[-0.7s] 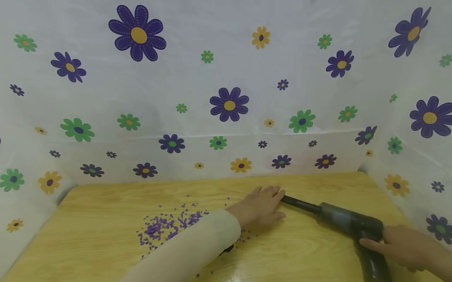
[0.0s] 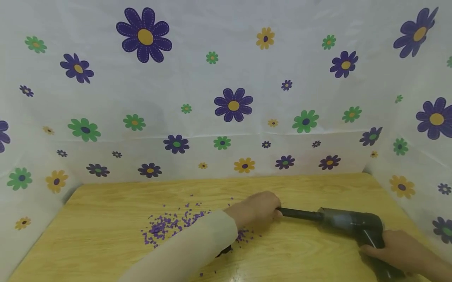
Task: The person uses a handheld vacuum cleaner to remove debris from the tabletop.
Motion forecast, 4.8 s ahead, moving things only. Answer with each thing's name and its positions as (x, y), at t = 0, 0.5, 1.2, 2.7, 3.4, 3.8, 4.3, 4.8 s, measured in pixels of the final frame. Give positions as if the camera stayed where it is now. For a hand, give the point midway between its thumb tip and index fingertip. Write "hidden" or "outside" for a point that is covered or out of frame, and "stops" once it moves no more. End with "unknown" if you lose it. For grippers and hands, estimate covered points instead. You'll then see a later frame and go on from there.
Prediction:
black handheld vacuum cleaner: (349, 222) (337, 201) (306, 191) (296, 190) (300, 184) stops
left hand: (267, 211) (255, 204) (224, 200) (219, 188) (230, 186) (230, 190) (229, 196) (231, 198)
right hand: (354, 242) (341, 219) (304, 208) (291, 201) (295, 186) stops

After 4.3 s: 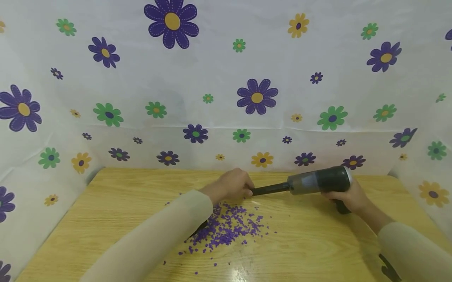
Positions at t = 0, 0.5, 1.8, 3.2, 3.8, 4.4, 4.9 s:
black handheld vacuum cleaner: (318, 182) (319, 183) (346, 189) (349, 199) (344, 198) (332, 187) (331, 190)
left hand: (245, 190) (246, 193) (268, 201) (266, 218) (259, 210) (254, 203) (253, 204)
right hand: (312, 183) (314, 184) (343, 188) (343, 204) (335, 204) (326, 195) (325, 195)

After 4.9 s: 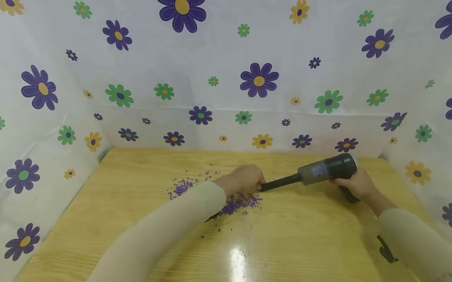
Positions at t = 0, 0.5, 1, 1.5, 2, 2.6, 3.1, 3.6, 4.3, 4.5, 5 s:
black handheld vacuum cleaner: (325, 170) (324, 173) (323, 178) (315, 172) (309, 161) (302, 162) (299, 166) (307, 165) (309, 166) (312, 169) (326, 178)
left hand: (253, 184) (252, 188) (249, 198) (243, 189) (241, 175) (235, 179) (232, 189) (238, 185) (243, 187) (245, 192) (253, 201)
right hand: (320, 175) (318, 176) (317, 179) (310, 173) (306, 170) (299, 169) (296, 170) (301, 169) (305, 169) (308, 169) (318, 180)

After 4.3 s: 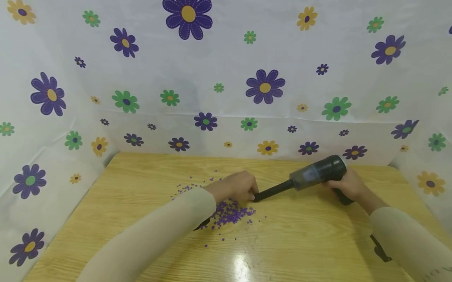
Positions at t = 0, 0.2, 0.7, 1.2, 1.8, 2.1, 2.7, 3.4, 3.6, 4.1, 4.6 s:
black handheld vacuum cleaner: (316, 173) (320, 176) (334, 186) (315, 178) (306, 178) (299, 178) (298, 183) (305, 182) (302, 186) (317, 185) (298, 193)
left hand: (247, 194) (250, 199) (258, 208) (245, 201) (235, 201) (230, 205) (229, 208) (234, 209) (234, 212) (244, 211) (227, 228)
right hand: (312, 176) (315, 176) (326, 188) (311, 180) (302, 181) (296, 182) (295, 183) (301, 183) (301, 185) (312, 187) (298, 195)

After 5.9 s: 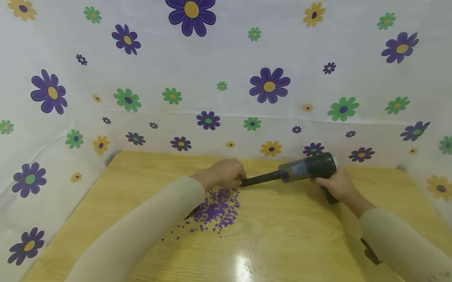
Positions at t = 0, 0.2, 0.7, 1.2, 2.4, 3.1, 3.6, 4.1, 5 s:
black handheld vacuum cleaner: (305, 168) (302, 167) (302, 169) (300, 172) (292, 184) (283, 191) (305, 178) (291, 160) (285, 166)
left hand: (234, 180) (233, 181) (232, 186) (231, 193) (222, 215) (213, 228) (233, 200) (224, 179) (219, 187)
right hand: (303, 175) (300, 175) (299, 174) (297, 177) (291, 185) (284, 192) (302, 180) (291, 171) (285, 174)

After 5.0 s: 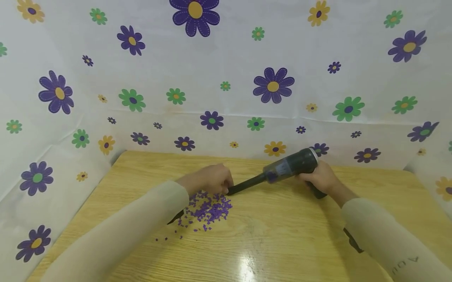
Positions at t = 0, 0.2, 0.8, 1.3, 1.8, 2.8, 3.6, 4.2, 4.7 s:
black handheld vacuum cleaner: (289, 166) (287, 167) (282, 172) (277, 175) (285, 177) (285, 161) (289, 169) (289, 173) (285, 175)
left hand: (223, 187) (221, 191) (216, 199) (211, 206) (215, 203) (221, 180) (225, 194) (223, 200) (220, 204)
right hand: (289, 175) (288, 176) (283, 177) (278, 179) (284, 177) (286, 170) (289, 175) (289, 179) (285, 179)

